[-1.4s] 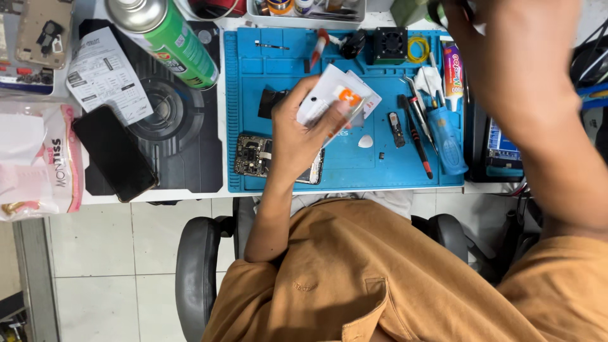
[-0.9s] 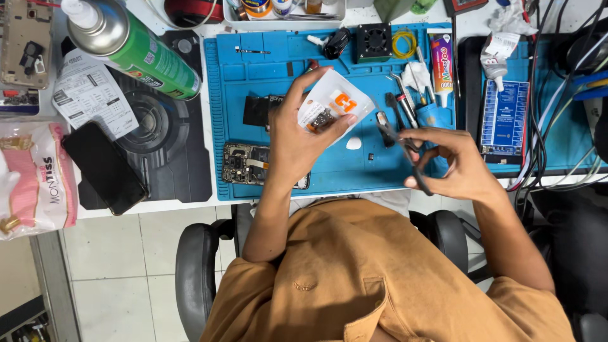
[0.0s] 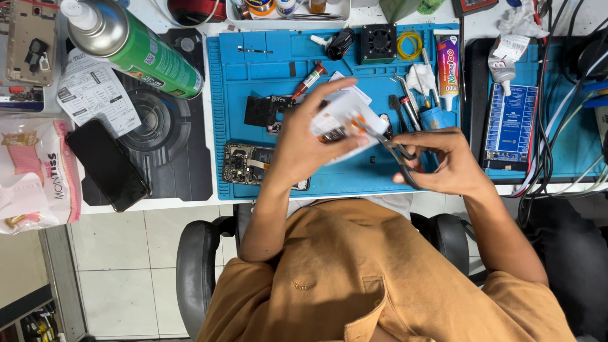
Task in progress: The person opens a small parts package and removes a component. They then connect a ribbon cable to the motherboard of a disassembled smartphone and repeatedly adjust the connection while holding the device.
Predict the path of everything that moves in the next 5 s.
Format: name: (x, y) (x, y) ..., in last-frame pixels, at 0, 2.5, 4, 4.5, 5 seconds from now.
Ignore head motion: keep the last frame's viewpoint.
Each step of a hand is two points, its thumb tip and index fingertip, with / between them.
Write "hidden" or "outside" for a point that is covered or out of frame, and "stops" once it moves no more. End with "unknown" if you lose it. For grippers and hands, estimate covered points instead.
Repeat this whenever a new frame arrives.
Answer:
white and orange parts packet: (347, 120) (278, 129) (387, 124) (412, 110) (409, 99)
small charging port circuit board: (333, 135) hidden (386, 132) (397, 121) (408, 111)
left hand: (368, 144)/(355, 84) (300, 121)/(287, 93) (383, 146)/(372, 92) (392, 114)/(387, 102) (407, 108)/(397, 99)
right hand: (398, 175)/(394, 141) (330, 42)/(334, 30) (409, 127)/(406, 121) (410, 120)/(415, 111) (418, 112)/(422, 99)

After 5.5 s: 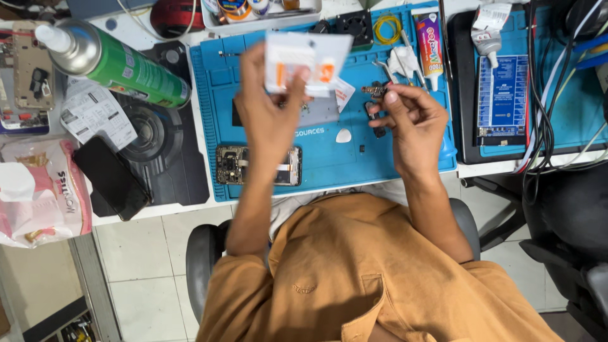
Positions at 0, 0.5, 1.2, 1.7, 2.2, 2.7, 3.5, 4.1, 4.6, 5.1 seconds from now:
white and orange parts packet: (305, 64) (299, 42) (282, 63) stops
small charging port circuit board: (376, 90) (355, 99) (274, 117) (225, 116) (246, 119) (254, 118) (282, 118) (326, 128) (341, 131) (341, 141)
small circuit board with gold connector: (300, 93) (300, 93) (300, 93) (301, 92) (309, 93) (313, 101) (323, 140) hidden hidden hidden
tiny black rubber cap: (362, 147) (362, 147) (362, 147) (362, 147) (362, 147) (362, 147) (362, 147) (363, 138) (363, 129) (357, 132)
left hand: (305, 71)/(279, 49) (295, 52)/(278, 21) (280, 122)/(272, 102) (220, 122)/(214, 93) (239, 122)/(235, 97) (247, 122)/(246, 97) (278, 123)/(276, 98) (322, 131)/(318, 109) (342, 143)/(334, 112) (340, 146)/(340, 127)
right hand: (387, 91)/(385, 83) (365, 101)/(364, 92) (290, 117)/(286, 107) (298, 104)/(302, 85) (299, 99)/(303, 85) (311, 99)/(310, 94) (362, 156)/(361, 141) (361, 151)/(359, 144) (365, 126)/(366, 117) (355, 126)/(356, 121)

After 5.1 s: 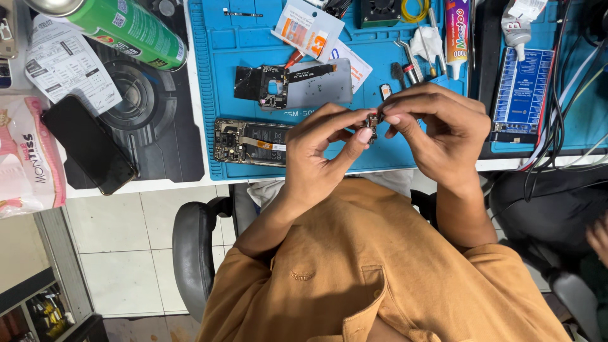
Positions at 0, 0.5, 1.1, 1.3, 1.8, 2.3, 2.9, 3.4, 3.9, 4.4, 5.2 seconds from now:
small charging port circuit board: (371, 126) (374, 126) (374, 125) (374, 125) (374, 121) (379, 122) (375, 122) (355, 121) (350, 115) (326, 107) (303, 112)
left hand: (369, 133)/(371, 111) (369, 133)/(369, 115) (370, 132)/(369, 116) (371, 132)/(370, 115) (372, 127)/(365, 115) (374, 132)/(370, 114) (374, 131)/(368, 110) (365, 123)/(366, 114) (356, 118)/(360, 109) (327, 109)/(330, 105) (299, 111)/(302, 110)
right hand: (388, 111)/(390, 106) (386, 114)/(387, 108) (386, 115)/(384, 110) (385, 115)/(382, 108) (383, 119)/(388, 112) (387, 120)/(394, 111) (385, 125)/(393, 111) (384, 121)/(392, 101) (369, 114)/(371, 105) (335, 115)/(328, 97) (292, 133)/(300, 97)

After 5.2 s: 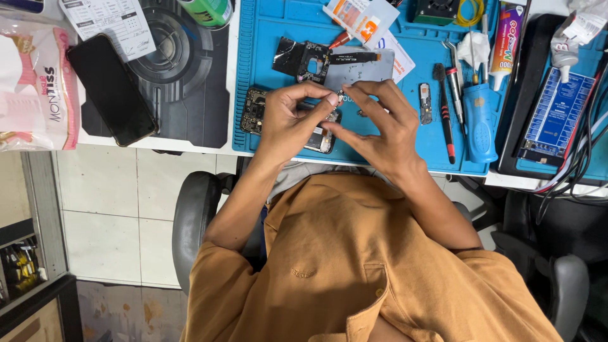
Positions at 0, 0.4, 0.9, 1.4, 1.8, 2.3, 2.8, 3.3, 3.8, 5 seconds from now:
small charging port circuit board: (339, 101) (338, 107) (343, 107) (346, 129) (359, 119) (364, 122) (364, 116) (366, 111) (360, 110) (336, 117)
tiny black rubber cap: hidden hidden hidden hidden hidden hidden hidden hidden (384, 104) (362, 112)
left hand: (333, 100)/(336, 99) (327, 97)/(337, 97) (341, 112)/(345, 112) (345, 118)/(356, 128) (350, 121)/(351, 117) (354, 117)/(355, 125) (357, 118)/(362, 121) (362, 111)/(362, 111) (351, 107)/(355, 110) (334, 113)/(333, 111)
right hand: (325, 121)/(344, 84) (326, 121)/(344, 82) (334, 135)/(348, 93) (360, 120)/(359, 112) (370, 125)/(371, 120) (377, 130)/(382, 117) (379, 123)/(386, 111) (380, 108)/(389, 100) (390, 100)/(392, 97) (367, 109)/(361, 103)

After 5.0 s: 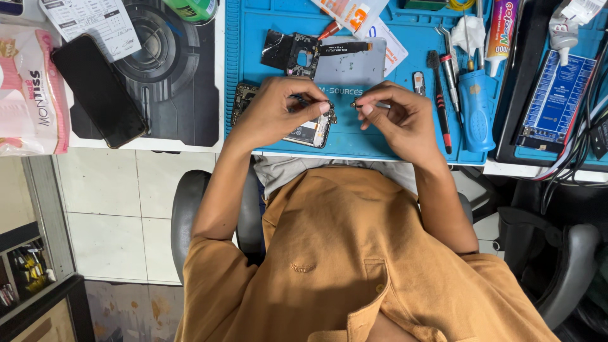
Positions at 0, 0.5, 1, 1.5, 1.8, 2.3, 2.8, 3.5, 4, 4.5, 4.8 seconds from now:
small charging port circuit board: (330, 112) (328, 114) (343, 120) (348, 118) (350, 115) (350, 112) (350, 111) (354, 106) (362, 111) (333, 88) (325, 86)
tiny black rubber cap: (356, 106) (355, 106) hidden hidden hidden hidden hidden hidden hidden (364, 125) (364, 125)
left hand: (327, 108)/(327, 106) (328, 107)/(327, 102) (341, 112)/(339, 109) (347, 109)/(344, 105) (348, 105)/(344, 102) (344, 101)/(342, 99) (341, 98)/(342, 96) (343, 102)/(342, 96) (356, 118)/(354, 109) (328, 90)/(329, 80) (316, 86)/(316, 77)
right hand: (361, 103)/(355, 97) (360, 103)/(355, 100) (355, 122)/(348, 116) (360, 118)/(360, 108) (361, 114)/(359, 107) (360, 115)/(357, 106) (361, 112)/(358, 108) (367, 109)/(365, 106) (376, 112)/(380, 108) (371, 106)/(372, 100) (367, 137)/(366, 123)

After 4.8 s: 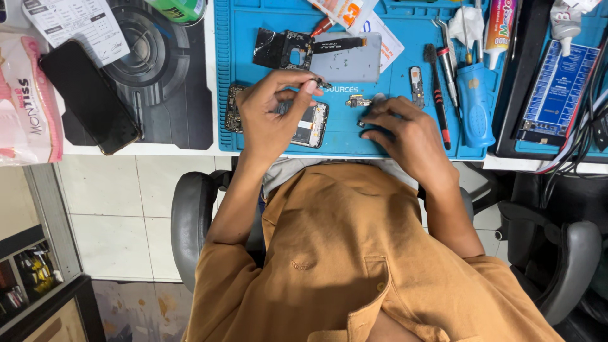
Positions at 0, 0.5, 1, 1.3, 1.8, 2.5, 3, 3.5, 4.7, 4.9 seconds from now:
small charging port circuit board: (321, 84) (347, 90) (364, 103) (366, 105) (363, 101) (364, 96) (354, 95) (318, 94) (323, 112) (324, 118)
tiny black rubber cap: (361, 123) (366, 114) (371, 104) (371, 104) hidden hidden hidden hidden hidden hidden
left hand: (312, 84)/(312, 75) (337, 90)/(338, 83) (358, 108)/(355, 99) (357, 113)/(359, 104) (357, 102)/(355, 91) (357, 98)/(357, 89) (351, 99)/(347, 88) (317, 97)/(312, 86) (330, 125)/(310, 73) (331, 129)/(314, 72)
right hand: (365, 135)/(364, 120) (367, 122)/(366, 115) (373, 100)/(372, 102) (372, 96)/(368, 99) (369, 93)/(368, 92) (370, 100)/(372, 79) (355, 96)/(356, 91) (324, 99)/(325, 90) (330, 134)/(317, 99) (333, 140)/(323, 105)

